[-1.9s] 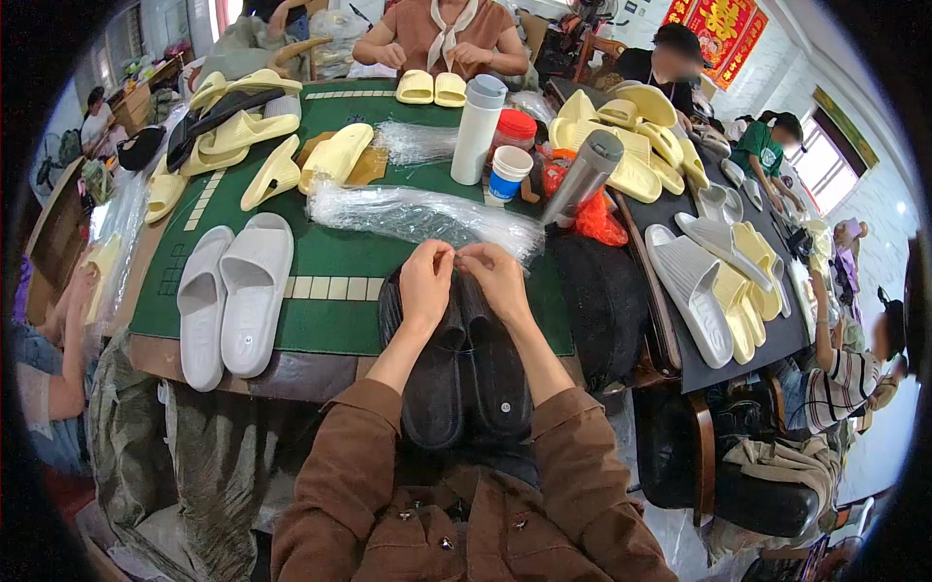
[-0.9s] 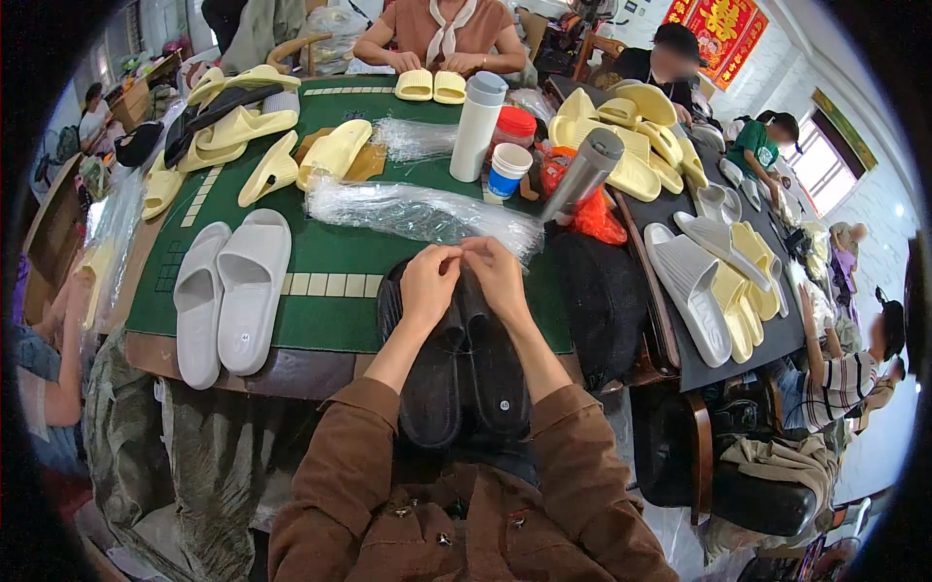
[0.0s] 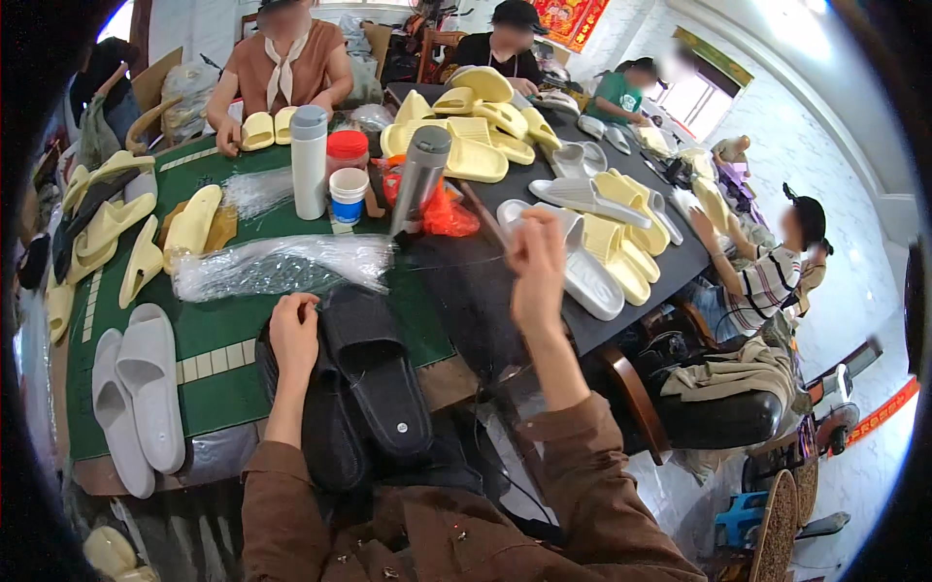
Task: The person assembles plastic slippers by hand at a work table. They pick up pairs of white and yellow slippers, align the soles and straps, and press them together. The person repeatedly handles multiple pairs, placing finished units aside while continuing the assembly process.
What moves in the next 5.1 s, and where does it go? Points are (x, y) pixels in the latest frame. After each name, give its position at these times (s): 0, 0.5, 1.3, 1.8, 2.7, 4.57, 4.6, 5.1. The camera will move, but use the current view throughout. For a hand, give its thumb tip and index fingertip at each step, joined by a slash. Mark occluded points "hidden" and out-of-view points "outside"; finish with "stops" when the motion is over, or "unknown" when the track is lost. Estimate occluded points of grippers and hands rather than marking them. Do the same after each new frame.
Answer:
pair of black slippers: (349, 386) (355, 382) (349, 387) (349, 387) (329, 385) (154, 399) stops
pair of light grey ribbed slippers: (574, 237) (573, 236) (541, 246) (558, 274) (557, 277) (324, 377) (324, 378) (324, 389)
left hand: (309, 305)/(310, 302) (312, 304)/(316, 302) (309, 304)/(313, 303) (311, 303)/(314, 301) (352, 403)/(334, 370) (318, 357)/(315, 327) (318, 359)/(315, 328) (321, 367)/(319, 336)
right hand: (528, 221)/(520, 215) (578, 236)/(588, 229) (561, 223)/(558, 209) (579, 245)/(587, 241) (568, 265)/(577, 260) (455, 159)/(400, 150) (524, 99)/(465, 78) (411, 270)/(400, 269)

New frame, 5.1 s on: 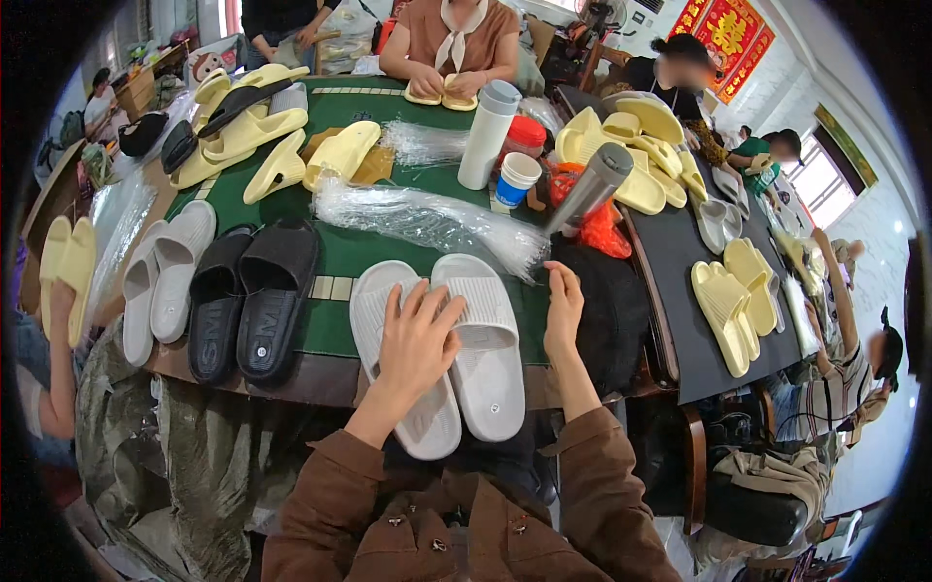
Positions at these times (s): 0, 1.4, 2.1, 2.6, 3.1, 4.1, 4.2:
left hand: (446, 330)/(458, 301) (454, 341)/(466, 310) (270, 536)/(187, 284) (319, 497)/(248, 264) (346, 428)/(308, 237) (466, 412)/(510, 292) (468, 411)/(515, 298)
right hand: (555, 269)/(545, 265) (547, 270)/(537, 263) (542, 269)/(535, 261) stops

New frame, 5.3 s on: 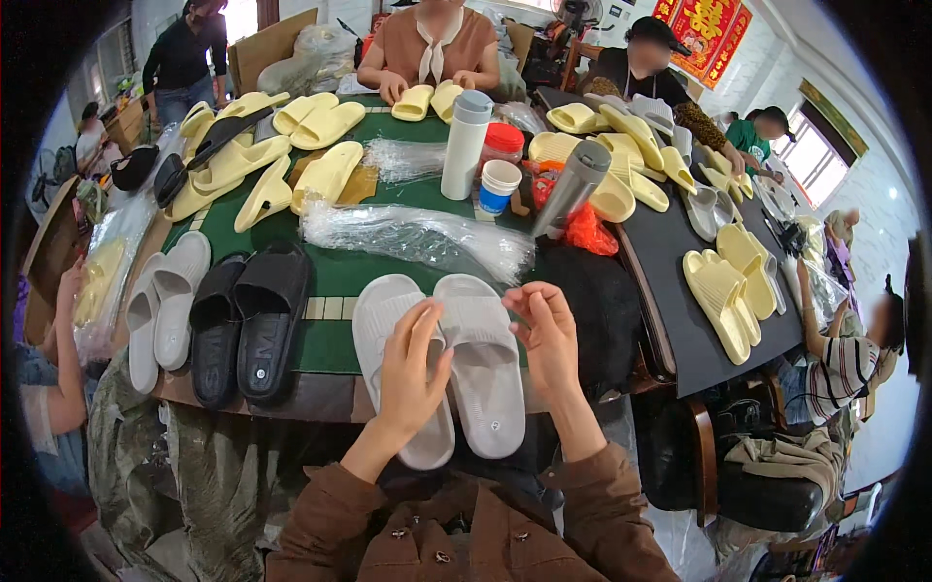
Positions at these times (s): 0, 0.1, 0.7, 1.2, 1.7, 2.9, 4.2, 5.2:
thin clear plastic tie: (502, 295) (476, 329) (473, 476) (483, 479) (475, 480) (469, 447) (449, 361) (445, 352)
left hand: (448, 355)/(439, 307) (449, 359)/(439, 308) (362, 401)/(370, 384) (466, 477)/(485, 478) (458, 473)/(482, 478) (423, 432)/(409, 406) (472, 387)/(425, 336) (459, 357)/(433, 351)
right hand: (535, 295)/(523, 291) (515, 321)/(503, 320) (578, 372)/(567, 374) (458, 419)/(438, 417) (450, 425)/(444, 434) (499, 373)/(495, 353) (459, 340)/(457, 335) (457, 338)/(458, 338)

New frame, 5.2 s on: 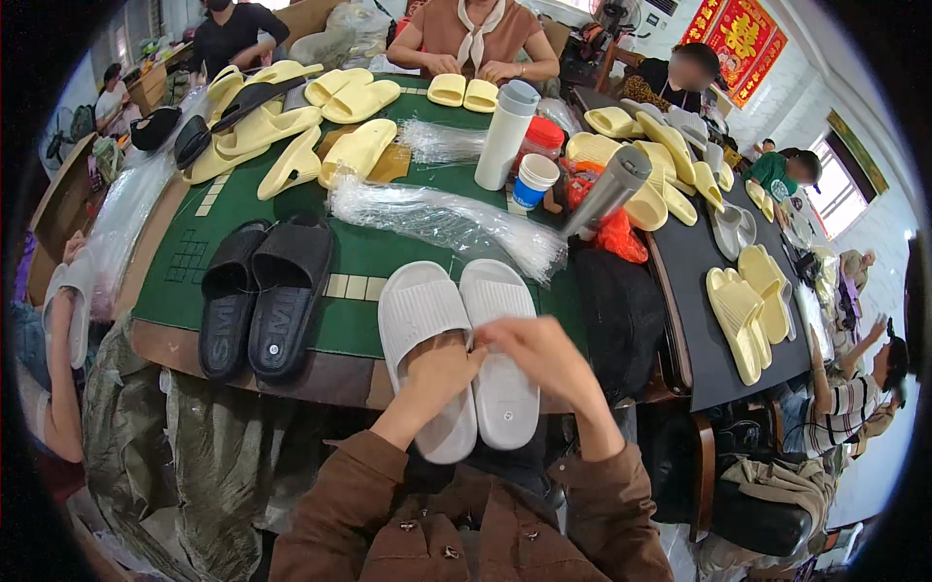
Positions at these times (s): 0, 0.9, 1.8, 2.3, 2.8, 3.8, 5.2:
thin clear plastic tie: (472, 342) (451, 277) (460, 257) (464, 258) (467, 261) (469, 259) (467, 253)
left hand: (484, 349)/(456, 340) (485, 344)/(458, 333) (459, 260)/(454, 247) (457, 261)/(455, 261) stops
right hand: (490, 329)/(489, 329) (459, 270)/(447, 263) (474, 258)/(464, 258) (474, 257)/(469, 252) (476, 256)/(469, 254) (477, 256)/(469, 253) (482, 252)/(480, 249)

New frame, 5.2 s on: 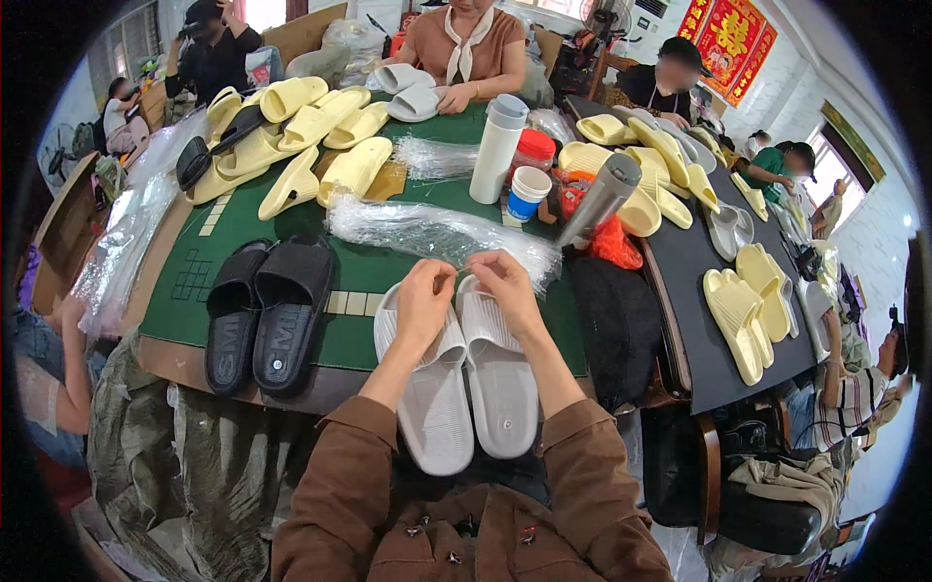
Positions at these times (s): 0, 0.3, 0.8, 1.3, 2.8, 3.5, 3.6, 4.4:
pair of light grey ribbed slippers: (459, 372) (458, 371) (464, 371) (463, 370) (458, 369) (276, 317) (266, 312) (235, 299)
pair of yellow ribbed slippers: (738, 324) (738, 324) (738, 324) (738, 324) (706, 332) (708, 332) (709, 332) (544, 353)
thin clear plastic tie: (460, 268) (459, 266) (498, 274) hidden hidden hidden hidden hidden
left hand: (451, 276)/(451, 271) (440, 276)/(442, 271) (437, 277)/(444, 267) (434, 280)/(443, 269) (484, 421)/(473, 378) (268, 320)/(274, 299) (257, 316)/(264, 295) (347, 335)/(346, 313)
right hand: (475, 266)/(473, 264) (497, 255)/(494, 255) (567, 272)/(563, 271) (793, 337)/(790, 330) (715, 324)/(724, 327) (717, 324)/(726, 324) (716, 324)/(725, 324) (580, 342)/(587, 335)

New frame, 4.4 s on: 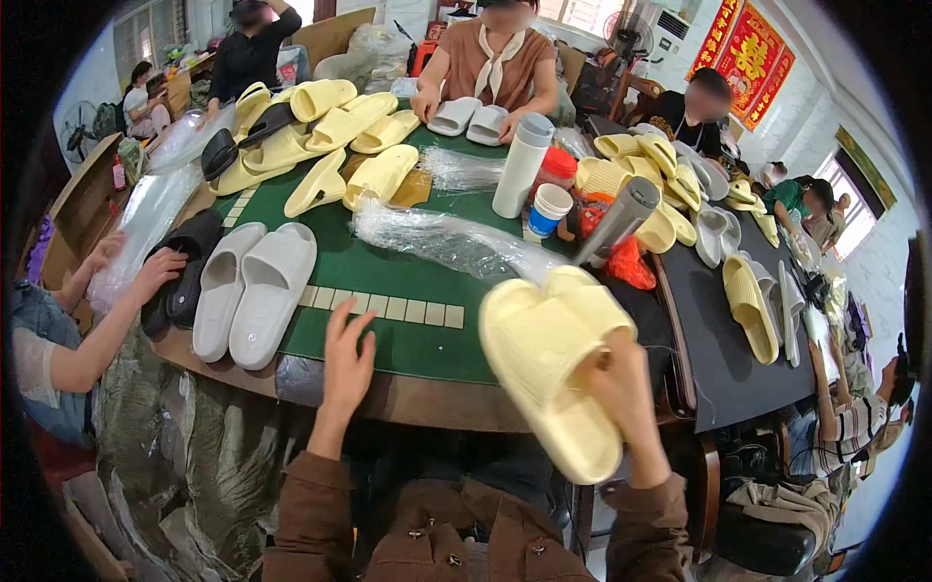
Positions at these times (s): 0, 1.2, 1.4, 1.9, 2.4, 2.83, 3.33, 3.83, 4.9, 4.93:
pair of yellow ribbed slippers: (561, 364) (477, 362) (479, 361) (480, 361) (478, 362) (478, 365) (480, 374) stops
thin clear plastic tie: hidden hidden hidden hidden hidden hidden (548, 301) (543, 303) (534, 494) (534, 494)
left hand: (366, 336)/(367, 314) (492, 343)/(496, 317) (490, 344)/(497, 316) (494, 343)/(500, 317) (491, 343)/(497, 317) (490, 346)/(498, 322) (493, 357)/(508, 337) (497, 356)/(508, 336) (483, 456)/(493, 450) (488, 464)/(498, 459)
right hand: (594, 356)/(600, 350) (526, 298)/(509, 280) (563, 197)/(547, 182) (583, 277)/(587, 276) (549, 299)/(552, 297) (551, 298)/(550, 296) (549, 299)/(550, 297) (561, 304)/(557, 301) (544, 400)/(528, 404) (534, 405)/(516, 408)

